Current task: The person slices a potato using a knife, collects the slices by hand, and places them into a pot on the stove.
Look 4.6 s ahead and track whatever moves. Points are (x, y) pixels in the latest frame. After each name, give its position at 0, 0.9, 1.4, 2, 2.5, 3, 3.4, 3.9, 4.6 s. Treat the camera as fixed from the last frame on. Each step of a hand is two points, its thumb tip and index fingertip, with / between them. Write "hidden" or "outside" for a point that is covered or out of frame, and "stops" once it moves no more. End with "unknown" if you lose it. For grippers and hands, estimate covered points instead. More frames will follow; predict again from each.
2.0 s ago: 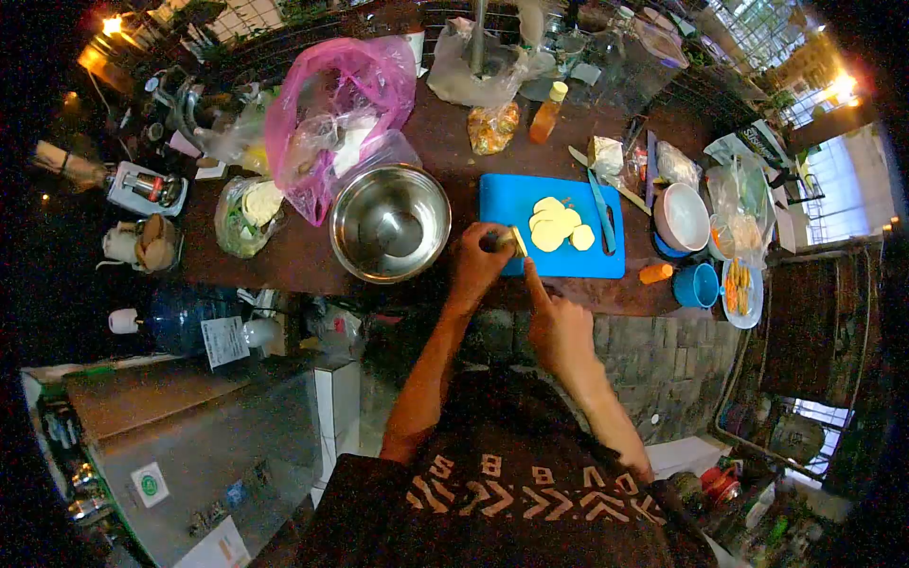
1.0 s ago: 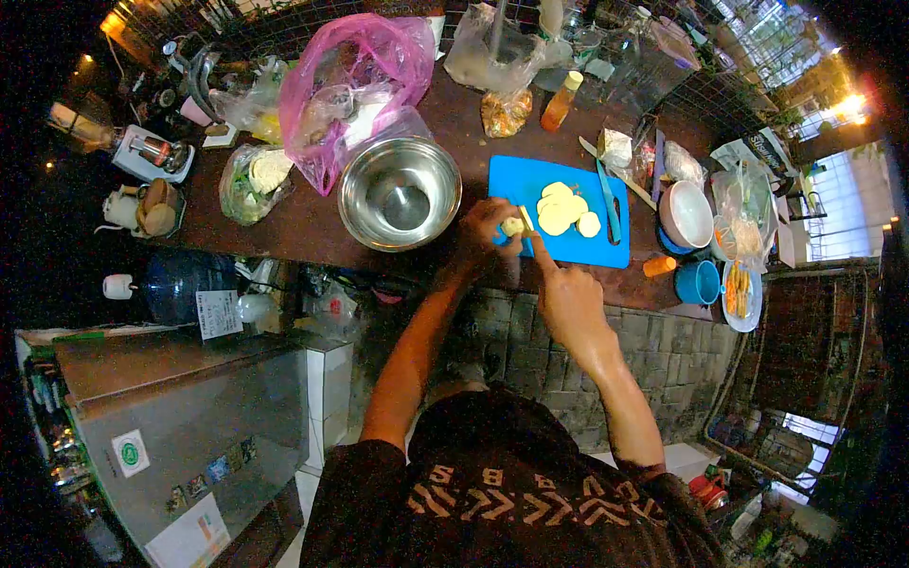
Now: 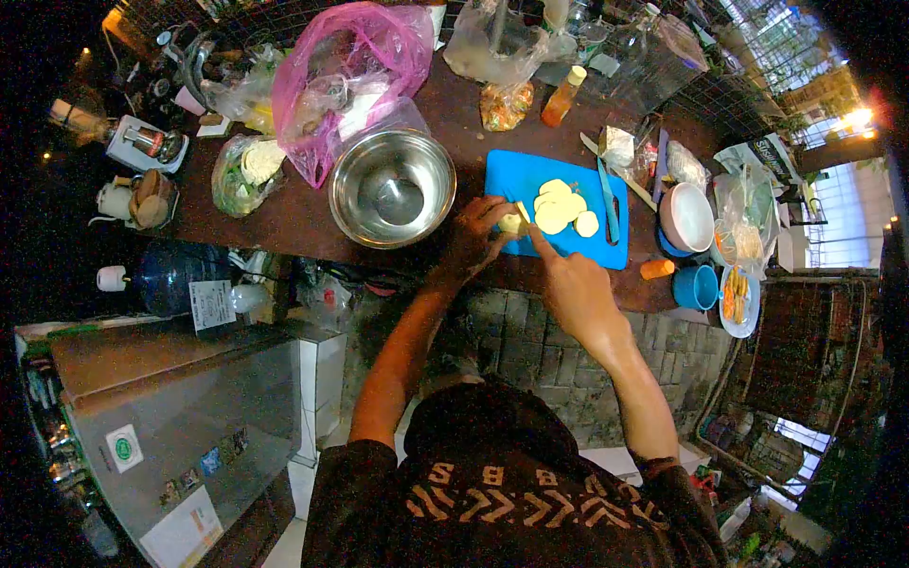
pink kitchen knife: (528, 224) (528, 212) (525, 206) (520, 215) (541, 232) (531, 237) (537, 227) (531, 227) (543, 231)
left hand: (515, 236)/(513, 207) (516, 233)/(512, 204) (509, 229)/(507, 202) (503, 218)/(511, 200) (517, 226)/(523, 201) stops
right hand: (557, 279)/(537, 226) (553, 261)/(540, 222) (551, 255)/(539, 215) (532, 256)/(528, 222) (545, 255)/(550, 246) (532, 253)/(542, 259) (536, 254)/(538, 252) (532, 247)/(535, 250) (546, 268)/(549, 271)

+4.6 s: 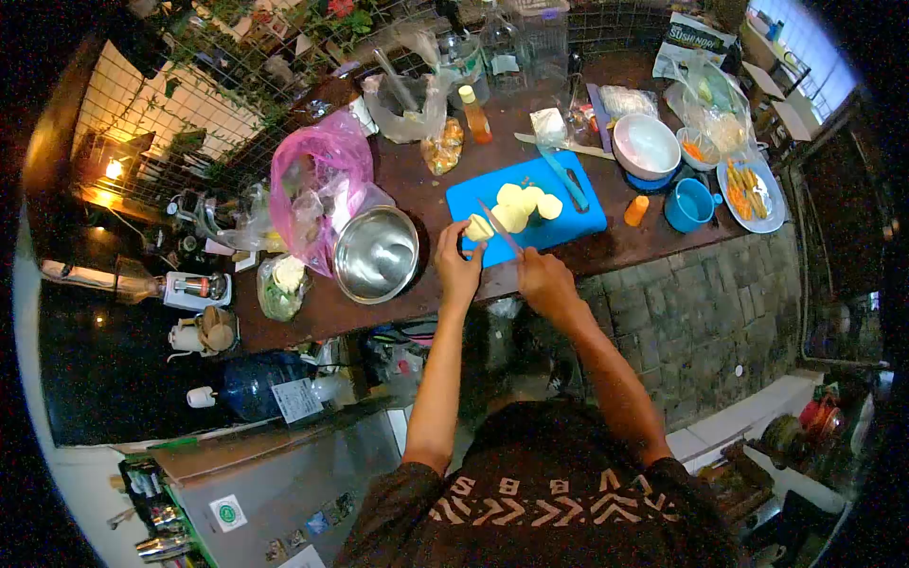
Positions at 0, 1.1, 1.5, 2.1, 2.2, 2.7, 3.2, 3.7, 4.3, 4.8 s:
pink kitchen knife: (503, 233) (512, 230) (512, 251) (508, 270) (509, 270) (538, 261) (515, 253) (505, 255) (507, 252) (507, 248)
peeled potato piece: (477, 229) (478, 226) (480, 242) (484, 247) stops
left hand: (483, 242)/(469, 220) (484, 228)/(473, 214) (484, 251)/(474, 225) (485, 257)/(477, 235) (490, 262)/(484, 234) (492, 259)/(477, 230) (489, 264)/(481, 236) stops
right hand: (518, 261)/(527, 263) (527, 255)/(528, 265) (525, 274)/(526, 287) (517, 295)/(514, 307) (517, 294)/(514, 308) (548, 289)/(545, 305) (530, 280)/(536, 291) (523, 280)/(532, 287) (526, 274)/(533, 284) (528, 266)/(536, 276)

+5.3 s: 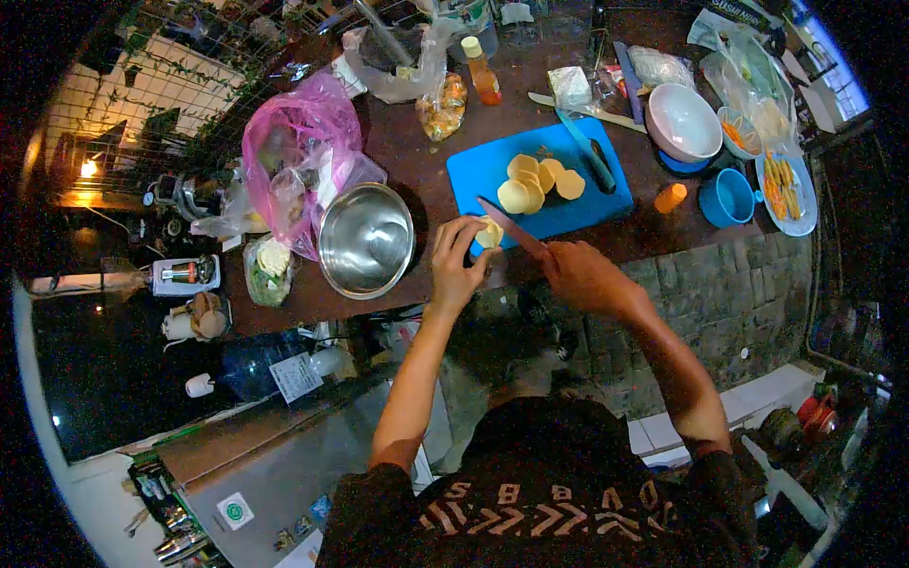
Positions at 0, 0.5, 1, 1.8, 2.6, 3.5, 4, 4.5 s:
pink kitchen knife: (520, 234) (516, 230) (508, 230) (509, 252) (500, 250) (503, 234) stops
left hand: (494, 246)/(483, 225) (491, 247)/(481, 221) (484, 248)/(476, 222) (488, 242)/(468, 223) stops
right hand: (543, 256)/(553, 268) (542, 254)/(555, 266) (532, 257)/(544, 263) (524, 280)/(531, 276) (519, 272)/(526, 269) (520, 261)/(526, 257) (511, 253)/(517, 248) (521, 266)/(533, 265)

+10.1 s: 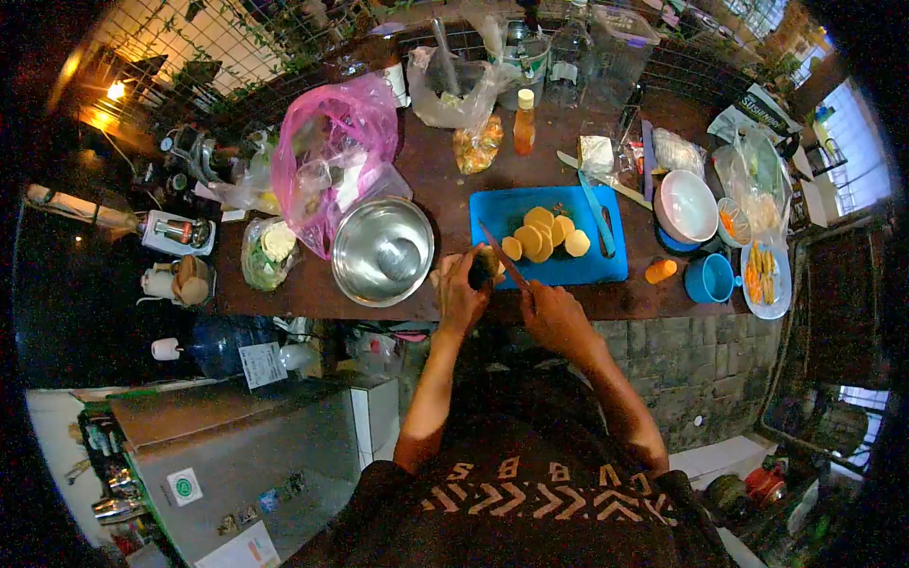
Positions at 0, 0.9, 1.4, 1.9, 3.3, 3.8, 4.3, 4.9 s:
pink kitchen knife: (508, 264) (518, 284) (515, 279) (524, 281) (547, 291) (542, 299) (544, 284) (547, 263)
peeled potato piece: (487, 264) hidden hidden (481, 237) (507, 250) (501, 252) (499, 236) (452, 205)
left hand: (502, 277)/(482, 244) (514, 232)/(494, 183) (519, 216)/(502, 176) (483, 238)/(477, 223) (548, 243)/(521, 235) (536, 242)/(514, 244) (538, 225)/(508, 227) (402, 178)/(452, 193)
right hand: (525, 292)/(534, 299) (523, 301)/(533, 300) (525, 298)/(533, 296) (531, 298)/(537, 297) (545, 310)/(546, 299) (528, 320)/(530, 308) (527, 330)/(529, 308) (547, 305)/(545, 308)

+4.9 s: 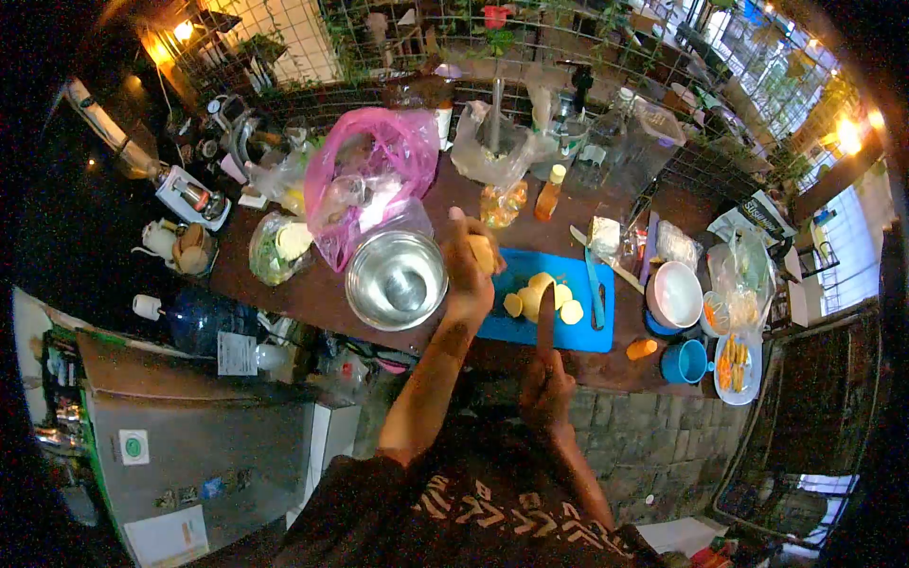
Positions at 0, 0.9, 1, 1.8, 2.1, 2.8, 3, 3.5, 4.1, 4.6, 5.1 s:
pink kitchen knife: (545, 324) (536, 299) (535, 298) (552, 286) (551, 284) (558, 313) (560, 321) (562, 297) (561, 335) (561, 342) (562, 348)
peeled potato piece: (481, 254) (522, 294) (522, 293) (534, 295) (534, 294) (549, 315) (548, 315) (545, 310) (550, 323) stops
left hand: (445, 219)/(484, 243) (492, 249)/(529, 277) (496, 250)/(532, 276) (563, 301)/(543, 285) (555, 293)/(539, 281) (587, 330)/(559, 305) (578, 318)/(558, 303) (579, 313)/(558, 291) (581, 336)/(560, 315) (578, 338)/(560, 310) (594, 354)/(575, 294)
right hand: (538, 360)/(535, 363) (520, 336)/(533, 326) (517, 338)/(534, 325) (544, 326)/(531, 303) (541, 323)/(529, 299) (545, 328)/(558, 305) (543, 329)/(557, 305) (529, 340)/(543, 317) (536, 315)/(550, 294) (525, 348)/(536, 324) (544, 331)/(556, 311)

